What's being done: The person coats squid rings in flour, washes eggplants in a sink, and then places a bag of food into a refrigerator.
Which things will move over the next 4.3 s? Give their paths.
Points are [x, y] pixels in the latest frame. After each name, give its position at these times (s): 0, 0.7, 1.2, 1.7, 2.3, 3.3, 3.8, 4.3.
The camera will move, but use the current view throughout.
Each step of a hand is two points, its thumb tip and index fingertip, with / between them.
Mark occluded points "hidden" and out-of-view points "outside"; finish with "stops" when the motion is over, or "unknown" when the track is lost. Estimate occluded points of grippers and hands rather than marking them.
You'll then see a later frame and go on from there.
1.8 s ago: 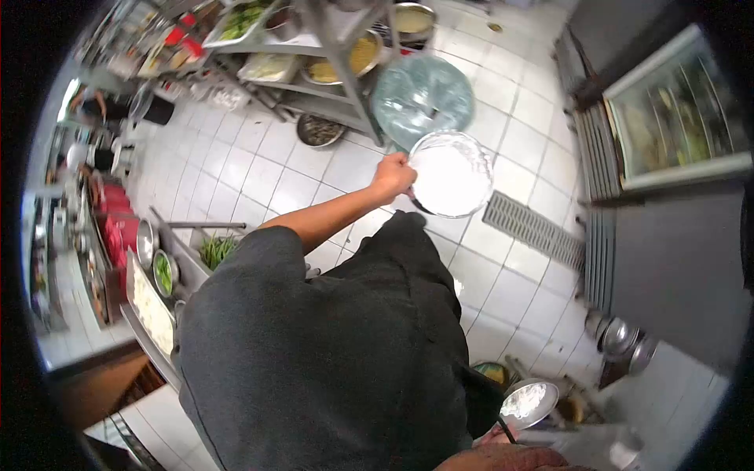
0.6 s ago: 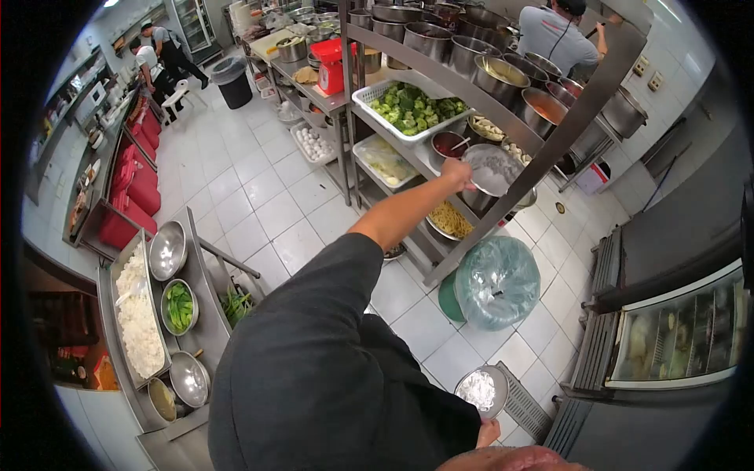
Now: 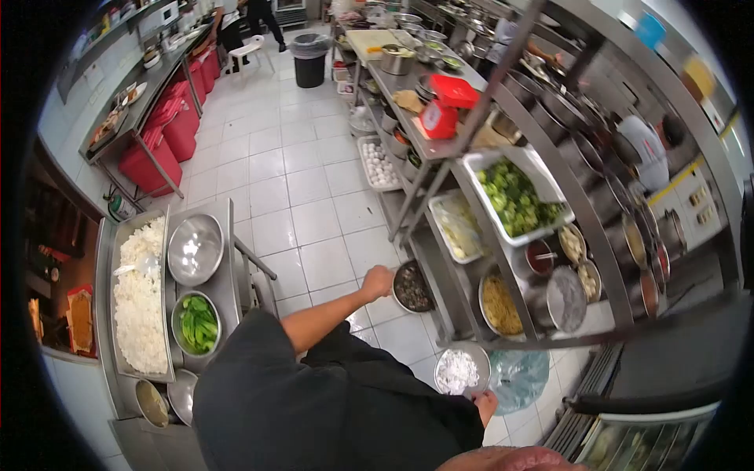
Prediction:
steel bowl of floured squid rings: [462, 371] [402, 196] [340, 105] [331, 58] [364, 29] [401, 8] [396, 16] [396, 15]
left hand: [394, 277]/[393, 276] [302, 151]/[299, 152] [261, 234]/[259, 236] [249, 117]/[248, 121] [289, 69]/[286, 74] [305, 47]/[301, 51] [309, 37]/[307, 41] [322, 23]/[321, 28]
right hand: [476, 394]/[478, 395] [420, 201]/[426, 197] [359, 94]/[361, 91] [343, 46]/[347, 46] [372, 21]/[376, 21] [399, 7]/[400, 7] [397, 13]/[399, 15] [414, 22]/[417, 25]

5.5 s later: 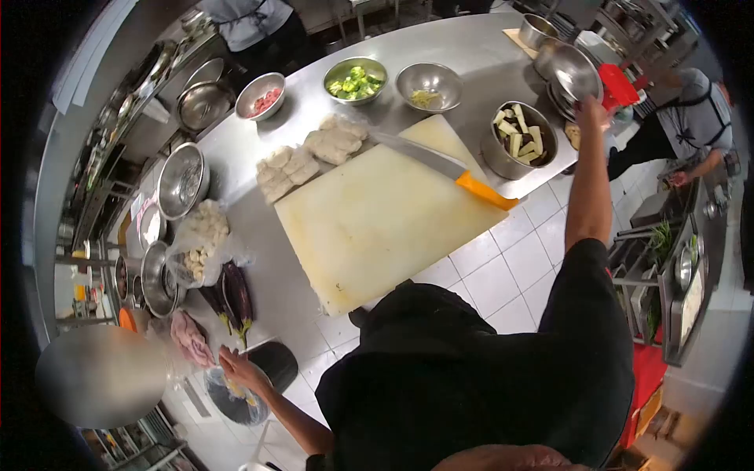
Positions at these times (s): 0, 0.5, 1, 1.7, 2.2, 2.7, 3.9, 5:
small empty steel bowl: [574, 74] [573, 94] stops
left hand: [221, 352]/[224, 347] [233, 352]/[240, 349] [257, 374]/[249, 370] [225, 335]/[220, 337] [201, 336]/[196, 336] [214, 380]/[221, 378] [261, 324]/[245, 312] [240, 300]/[203, 301]
right hand: [579, 94]/[581, 94] [540, 66]/[535, 64] [404, 147]/[396, 142] [400, 203]/[392, 196] [236, 239]/[240, 239] [192, 239]/[194, 233] [474, 226]/[473, 214] [560, 164]/[563, 168]

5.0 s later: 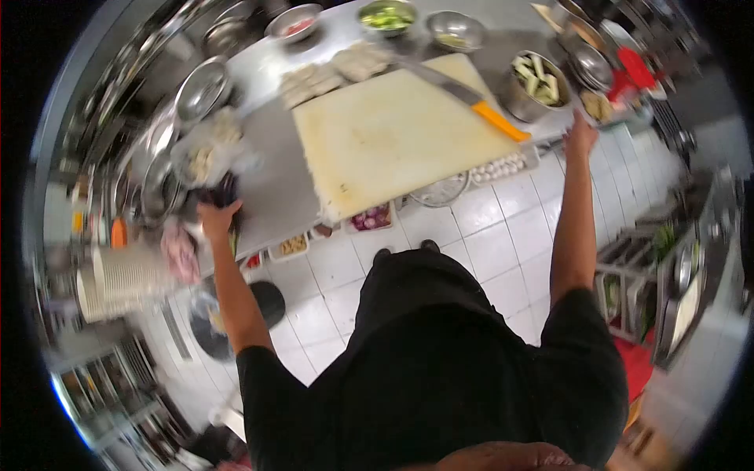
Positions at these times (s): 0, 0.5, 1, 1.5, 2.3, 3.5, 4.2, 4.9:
bunch of purple eggplants: [222, 198] [212, 237] [240, 183] [571, 137] [584, 161] [704, 183] [700, 147] [712, 168]
steel pot of cut eggplant: [535, 84] [561, 113] [590, 205] [570, 159] [567, 140] hidden hidden hidden
left hand: [237, 204]/[200, 204] [224, 239]/[212, 232] [308, 207]/[275, 186] [613, 168]/[591, 155] [620, 176]/[611, 169] [709, 182]/[707, 181] [707, 148]/[704, 150] [701, 140]/[699, 141]
right hand: [573, 108]/[575, 116] [582, 136]/[585, 134] [594, 219]/[592, 221] [570, 170]/[570, 172] [565, 170]/[562, 169] [713, 185]/[712, 187] [705, 148]/[706, 151] [716, 165]/[716, 169]

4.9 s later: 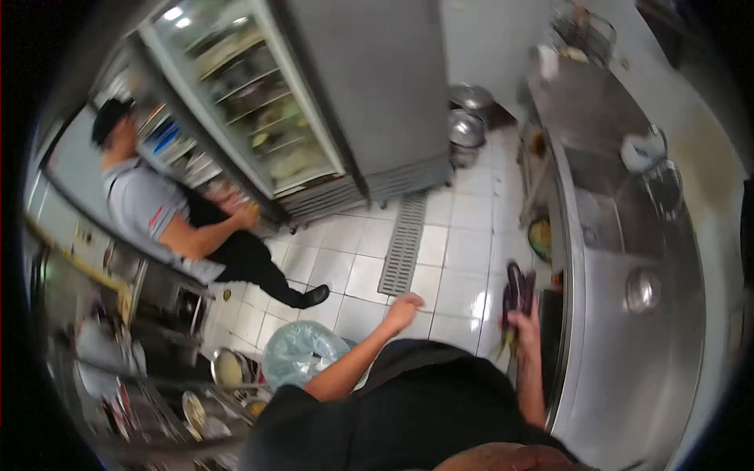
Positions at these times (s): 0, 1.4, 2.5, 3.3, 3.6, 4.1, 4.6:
bunch of purple eggplants: [516, 300] [593, 125] [641, 186] [585, 121] [530, 103] [501, 88] [479, 82]
chrome gooseneck faucet: [668, 188] [668, 188] [668, 188] [671, 194] [652, 132] stops
left hand: [420, 304]/[421, 305] [590, 123]/[596, 131] [649, 177]/[650, 185] [585, 114]/[590, 124] [531, 95]/[537, 103] [502, 81]/[505, 83] [482, 82]/[484, 85]
right hand: [511, 318]/[526, 290] [601, 132]/[602, 134] [650, 186]/[653, 194] [670, 211]/[672, 220] [619, 178]/[623, 184] [546, 104]/[548, 107] [477, 79]/[484, 80]

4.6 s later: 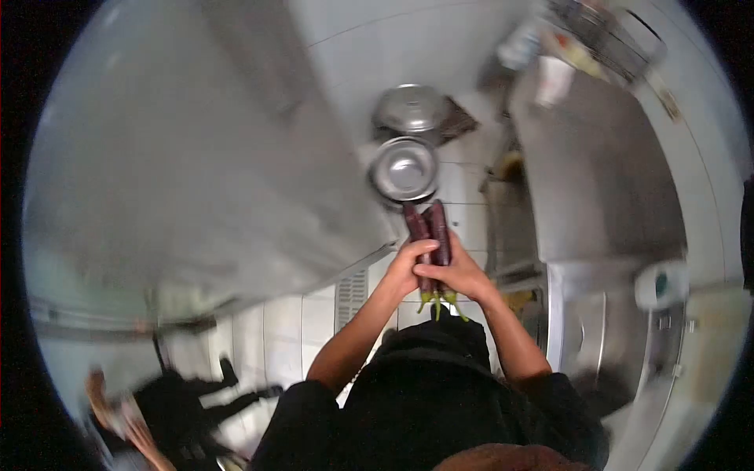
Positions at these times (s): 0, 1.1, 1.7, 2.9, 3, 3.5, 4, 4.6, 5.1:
bunch of purple eggplants: [430, 247] [551, 29] [559, 41] hidden hidden hidden hidden hidden hidden
left hand: [437, 244]/[442, 234] [553, 18]/[553, 21] [556, 27]/[555, 29] [583, 385]/[583, 384] [581, 401]/[580, 399] [583, 454]/[588, 447] outside/[579, 467] outside outside
right hand: [426, 268]/[441, 230] [621, 226]/[619, 234] [596, 215]/[598, 225] [454, 455]/[455, 457] [466, 469]/[468, 469] outside outside outside outside

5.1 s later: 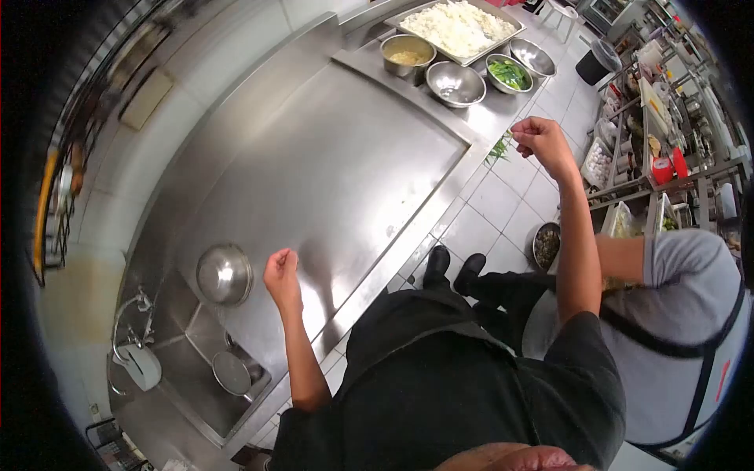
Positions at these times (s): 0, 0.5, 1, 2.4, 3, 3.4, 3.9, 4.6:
left hand: [291, 254]/[290, 251] [341, 234]/[340, 236] [426, 85]/[421, 87] [626, 43]/[626, 43] [556, 70]/[555, 71] [569, 54]/[567, 55] [631, 65]/[630, 65] [604, 62]/[602, 62]
right hand: [517, 135]/[515, 134] [519, 95]/[518, 95] [567, 94]/[566, 95] [636, 125]/[635, 125] [658, 101]/[657, 104] [656, 98]/[658, 103] [698, 97]/[701, 102] [701, 95]/[703, 100]

